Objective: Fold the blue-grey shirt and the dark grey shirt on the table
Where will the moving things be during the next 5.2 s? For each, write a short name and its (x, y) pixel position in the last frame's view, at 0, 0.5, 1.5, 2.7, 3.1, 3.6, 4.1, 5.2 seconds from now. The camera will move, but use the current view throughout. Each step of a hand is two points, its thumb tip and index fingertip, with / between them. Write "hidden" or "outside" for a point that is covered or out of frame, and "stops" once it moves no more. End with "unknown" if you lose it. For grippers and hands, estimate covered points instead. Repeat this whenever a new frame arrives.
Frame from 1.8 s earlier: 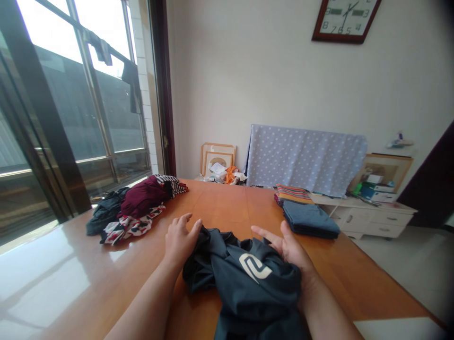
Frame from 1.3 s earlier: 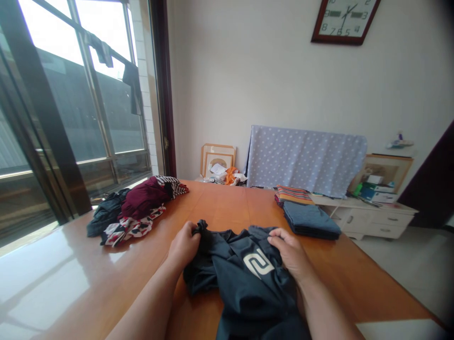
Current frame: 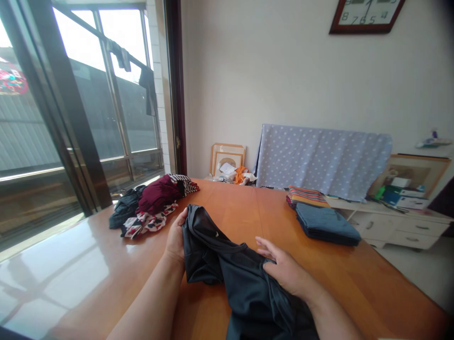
dark grey T-shirt with white logo: (245, 281) (251, 274) (260, 298) outside (249, 249) (248, 248) (250, 241) (255, 235)
left hand: (191, 212)/(199, 211) (194, 210)/(204, 210) (209, 261)/(203, 256) outside (206, 199)/(194, 178) (222, 257)/(217, 250) (212, 252)/(212, 245) (217, 237)/(217, 239)
right hand: (265, 266)/(257, 239) (279, 239)/(275, 235) (285, 264)/(288, 261) (308, 333)/(302, 324) (279, 207)/(286, 189) (244, 322)/(243, 287) (291, 261)/(280, 256) (309, 262)/(302, 251)

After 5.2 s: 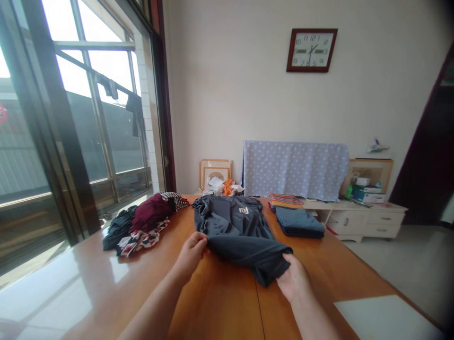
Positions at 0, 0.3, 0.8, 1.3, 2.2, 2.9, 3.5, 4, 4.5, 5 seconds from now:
dark grey T-shirt with white logo: (238, 236) (226, 245) (201, 263) (202, 264) (213, 268) (231, 268) (227, 273) (231, 272) (225, 276) (227, 272)
right hand: (281, 252)/(276, 245) (256, 264)/(249, 256) (261, 276)/(258, 269) (272, 283)/(270, 277) (309, 291)/(312, 269) (344, 315)/(342, 286) (290, 312)/(285, 296) (290, 313)/(285, 301) stops

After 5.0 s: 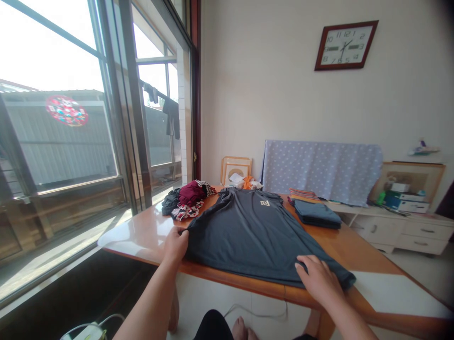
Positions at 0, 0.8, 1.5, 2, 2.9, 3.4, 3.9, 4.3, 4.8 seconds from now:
dark grey T-shirt with white logo: (254, 234) (246, 234) (248, 232) (253, 258) (254, 253) (250, 258) stops
left hand: (185, 232)/(185, 232) (230, 256)/(229, 256) (228, 263)/(228, 265) (219, 311)/(220, 309) (203, 249)/(200, 251) (192, 232)/(193, 234) (192, 229)/(192, 231) (183, 227)/(181, 230) (188, 234)/(181, 237)
right hand: (301, 265)/(298, 261) (306, 271)/(299, 269) (308, 277)/(303, 278) outside (337, 277)/(333, 284) (322, 255)/(322, 262) (321, 250)/(323, 260) (329, 251)/(331, 259) (332, 263)/(335, 268)

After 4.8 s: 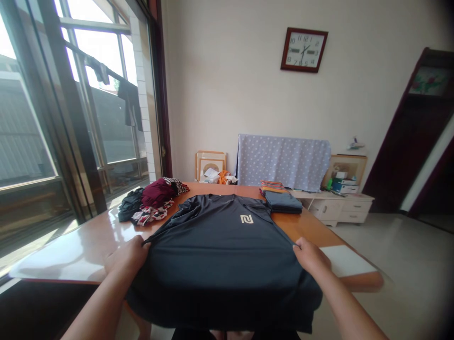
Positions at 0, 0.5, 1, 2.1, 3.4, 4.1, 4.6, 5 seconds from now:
dark grey T-shirt with white logo: (223, 255) (223, 263) (222, 253) (214, 234) (214, 237) (210, 240) (210, 240) (212, 233)
left hand: (151, 241)/(143, 247) (152, 242)/(148, 242) (185, 241)/(180, 235) (182, 215)/(179, 216) (181, 206)/(174, 206) (145, 201)/(150, 201) (132, 207)/(141, 207) (168, 196)/(174, 201)

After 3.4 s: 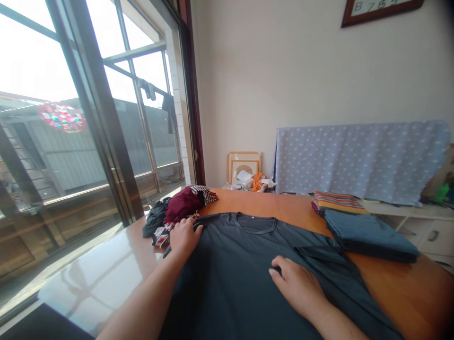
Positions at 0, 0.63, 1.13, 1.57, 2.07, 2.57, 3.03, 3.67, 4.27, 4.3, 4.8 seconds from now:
dark grey T-shirt with white logo: (245, 279) (239, 282) (240, 283) (240, 287) (246, 278) (248, 274) (249, 270) (244, 284) (245, 293) stops
left hand: (202, 227)/(196, 224) (162, 219)/(169, 218) (148, 226)/(158, 227) (181, 220)/(191, 225) (201, 224)/(206, 220) unknown

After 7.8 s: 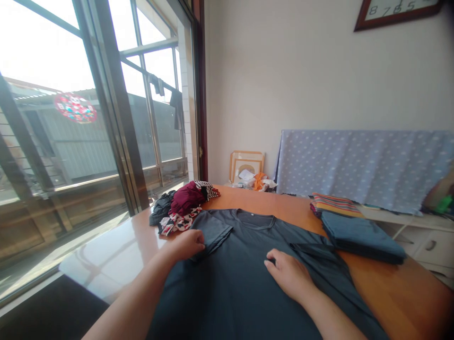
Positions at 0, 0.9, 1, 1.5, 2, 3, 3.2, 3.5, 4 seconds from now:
left hand: (203, 251)/(201, 248) (281, 251)/(282, 254) (283, 247)/(285, 249) (288, 256)/(287, 252) (289, 256)/(288, 252) (291, 257)/(290, 252) (291, 257)/(290, 252) (292, 253)/(289, 249) (296, 246)/(290, 243)
right hand: (270, 264)/(269, 261) (308, 232)/(301, 232) (314, 231)/(306, 229) (336, 229)/(331, 228) (398, 243)/(392, 240) unknown

